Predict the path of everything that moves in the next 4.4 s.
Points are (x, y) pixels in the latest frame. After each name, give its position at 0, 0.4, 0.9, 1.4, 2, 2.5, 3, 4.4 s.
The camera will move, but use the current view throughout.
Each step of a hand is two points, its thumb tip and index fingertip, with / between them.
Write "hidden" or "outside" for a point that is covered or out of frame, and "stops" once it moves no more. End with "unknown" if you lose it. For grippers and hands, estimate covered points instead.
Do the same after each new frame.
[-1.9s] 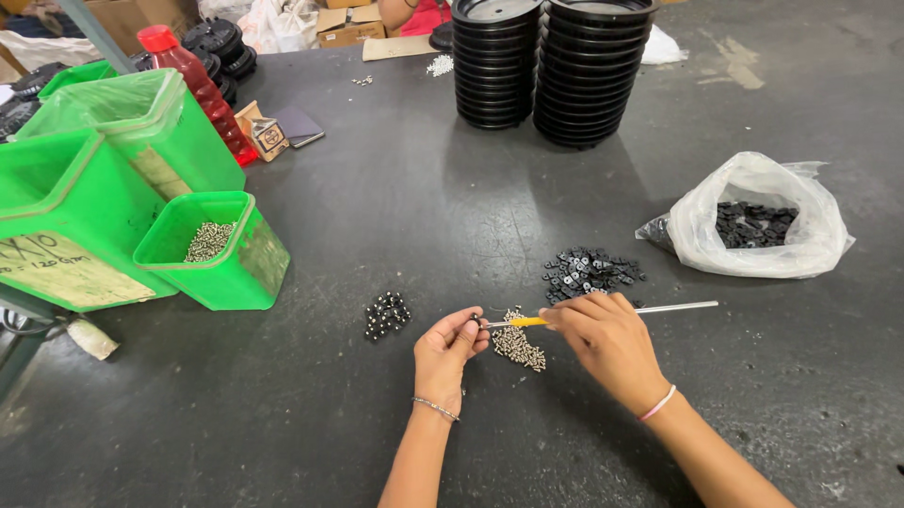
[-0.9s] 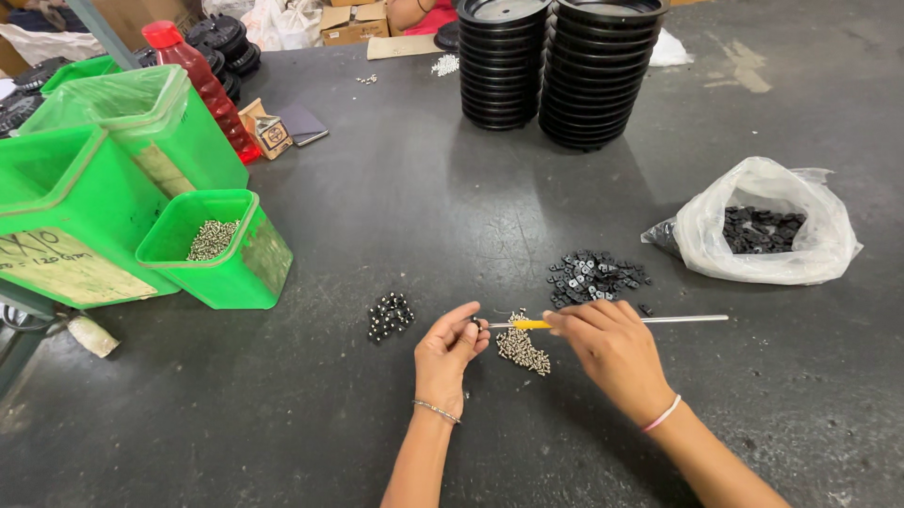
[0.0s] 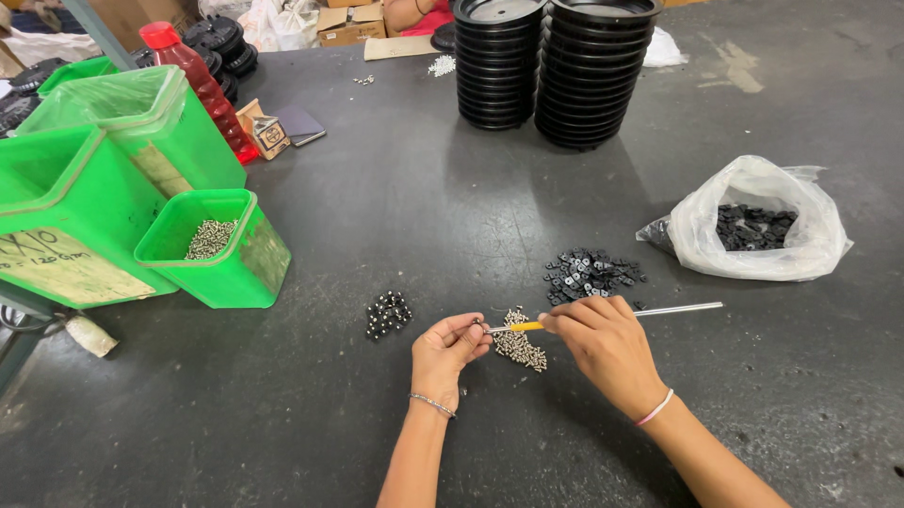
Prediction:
long yellow-handled screwdriver: (599, 317) (601, 321) (600, 328) (602, 336) (598, 335) (595, 331) stops

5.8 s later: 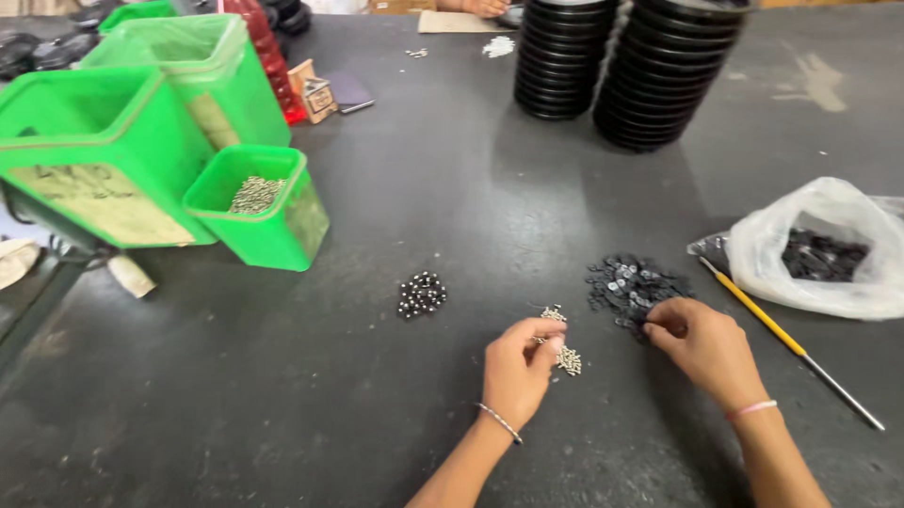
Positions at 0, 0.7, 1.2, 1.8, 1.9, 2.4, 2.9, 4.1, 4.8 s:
small black plastic clip: hidden (532, 316) (535, 320) (532, 320) (534, 321) (550, 328) stops
left hand: (557, 339)/(560, 324) (529, 320)/(534, 314) (533, 326)/(535, 317) (531, 325)/(530, 317) (533, 327)/(532, 320) (546, 334)/(545, 329) stops
right hand: (649, 329)/(653, 318) (585, 332)/(578, 316) (565, 329)/(565, 318) (565, 326)/(560, 315) (566, 323)/(560, 312) (563, 335)/(559, 322) stops

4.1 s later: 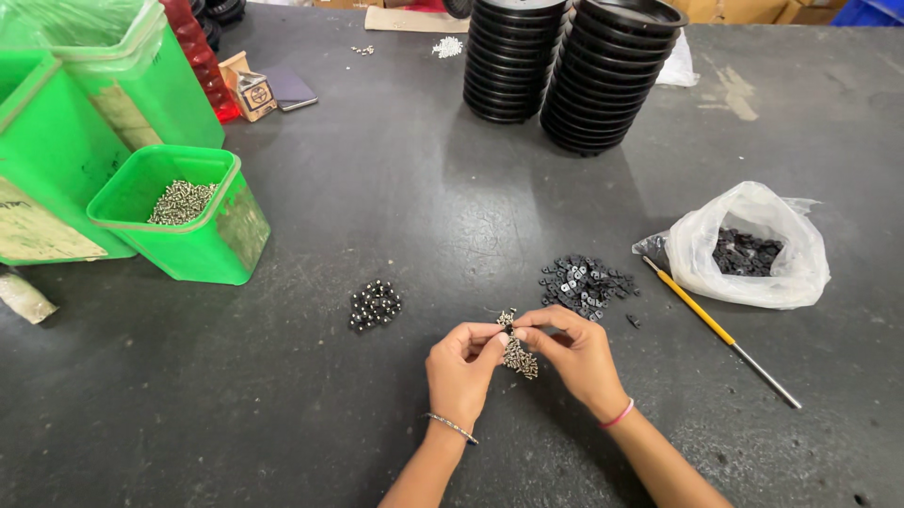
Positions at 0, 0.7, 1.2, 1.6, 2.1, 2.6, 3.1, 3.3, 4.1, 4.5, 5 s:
small black plastic clip: (508, 330) (511, 332) (484, 322) (482, 322) (485, 330) (484, 330) (496, 327) (501, 327) (507, 329) (510, 334) (453, 320)
left hand: (502, 336)/(501, 329) (504, 340)/(504, 331) (479, 327)/(478, 319) (479, 329)/(486, 318) (486, 333)/(487, 327) (484, 333)/(486, 331) (491, 332)/(496, 319) (496, 333)/(497, 322) (503, 338)/(502, 329) (506, 344)/(505, 334) (445, 327)/(442, 317)
right hand: (524, 335)/(520, 326) (523, 337)/(517, 326) (545, 311)/(541, 299) (518, 337)/(518, 327) (520, 330)/(518, 321) (512, 339)/(509, 326) (510, 338)/(509, 327) (513, 337)/(513, 326) (519, 337)/(514, 316) (521, 340)/(514, 327) (580, 287)/(577, 270)

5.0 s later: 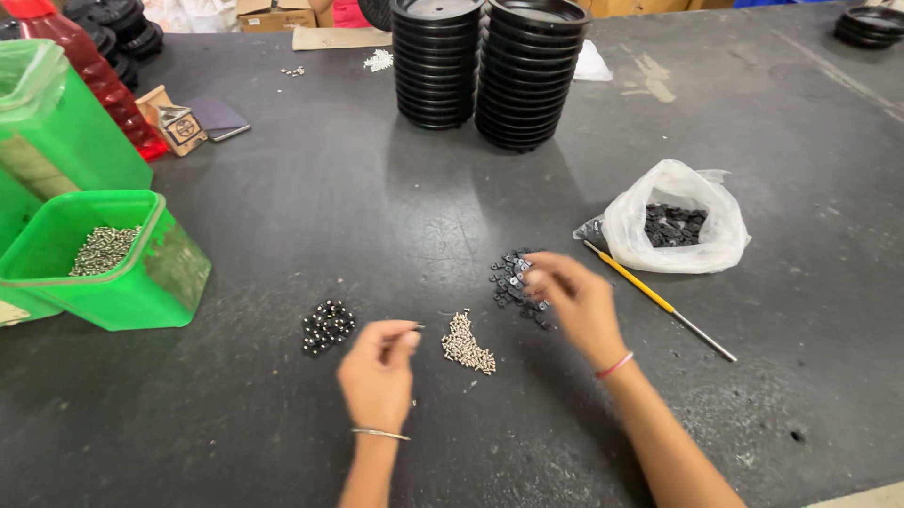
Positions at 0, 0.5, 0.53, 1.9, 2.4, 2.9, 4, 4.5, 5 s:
small black plastic clip: hidden hidden hidden (450, 326) (460, 326) (461, 331) (466, 332) (472, 334) (441, 319)
left hand: (411, 335)/(407, 327) (347, 327)/(328, 308) (355, 327)/(337, 307) (448, 329)/(449, 319) (458, 331)/(460, 323) (458, 334)/(464, 326) (465, 337)/(462, 329) (469, 340)/(467, 331) (436, 329)/(437, 321)
right hand: (535, 277)/(530, 261) (512, 308)/(502, 297) (510, 308)/(501, 296) (481, 311)/(479, 299) (473, 328)/(472, 315) (482, 336)/(468, 320) (480, 336)/(480, 329) (487, 339)/(478, 325) (505, 308)/(499, 293)

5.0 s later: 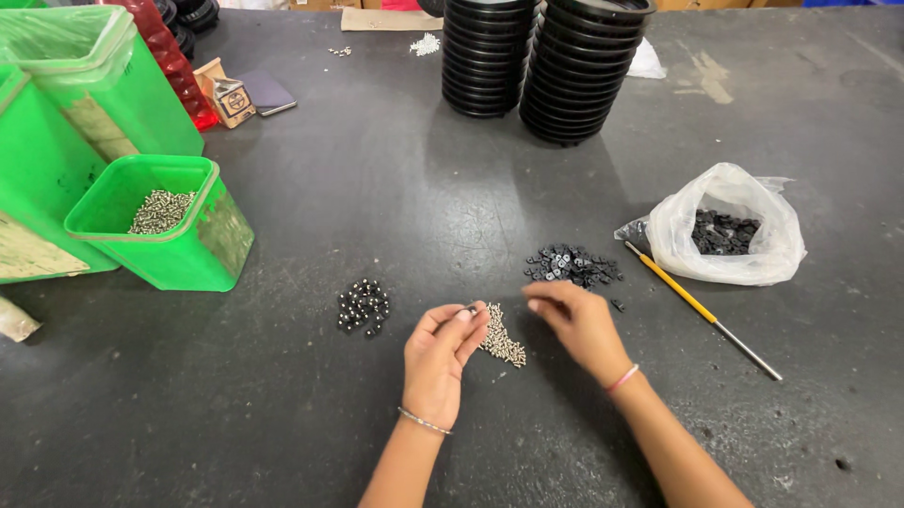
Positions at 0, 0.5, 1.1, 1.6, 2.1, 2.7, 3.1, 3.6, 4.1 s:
small black plastic clip: (470, 309) (468, 312) (482, 312) (490, 321) (487, 329) (400, 289) stops
small black plastic clip: hidden hidden hidden hidden hidden hidden (540, 294) (483, 323) (485, 321)
left hand: (463, 318)/(464, 311) (467, 321)/(472, 311) (480, 319)/(478, 312) (492, 326)/(486, 321) (483, 336)/(479, 331) (406, 306)/(393, 296) (468, 321)/(465, 315) (479, 323)/(483, 313) (485, 328)/(484, 314)
right hand: (533, 304)/(528, 289) (506, 311)/(501, 303) (506, 320)/(506, 311) (505, 326)/(504, 316) (497, 333)/(489, 323) (551, 294)/(550, 286) (541, 301)/(547, 292) (517, 329)/(510, 318) (523, 316)/(521, 311)

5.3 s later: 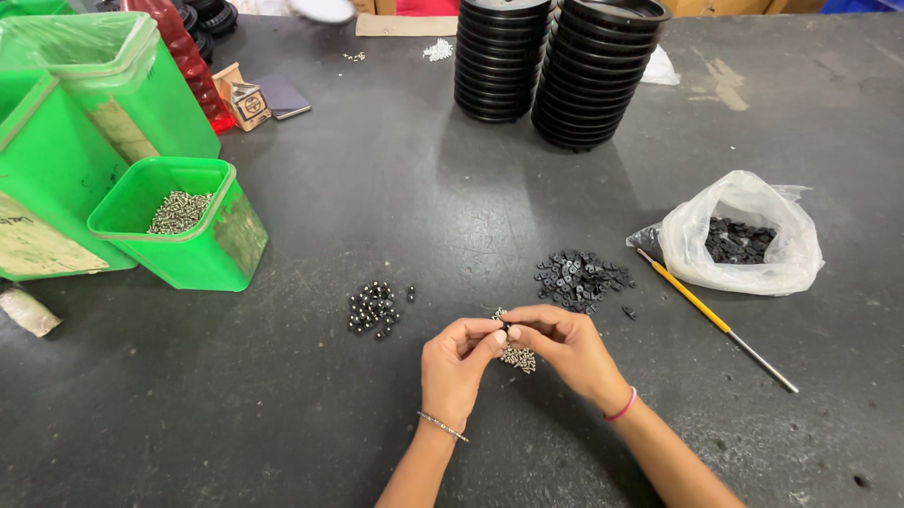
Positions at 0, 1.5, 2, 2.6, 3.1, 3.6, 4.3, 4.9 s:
small black plastic clip: (506, 329) (473, 312) (474, 320) (493, 319) (501, 323) (501, 332) (478, 316) hidden
left hand: (498, 334)/(499, 325) (470, 321)/(475, 312) (474, 325)/(476, 322) (486, 327)/(489, 319) (497, 332)/(496, 326) (495, 335)/(492, 329) (468, 316)/(463, 314) (396, 301)/(394, 282)
right hand: (518, 332)/(507, 320) (517, 303)/(513, 295) (524, 319)/(524, 308) (515, 328)/(506, 317) (514, 331)/(510, 321) (513, 335)/(505, 326) (529, 315)/(520, 298) (573, 284)/(570, 274)

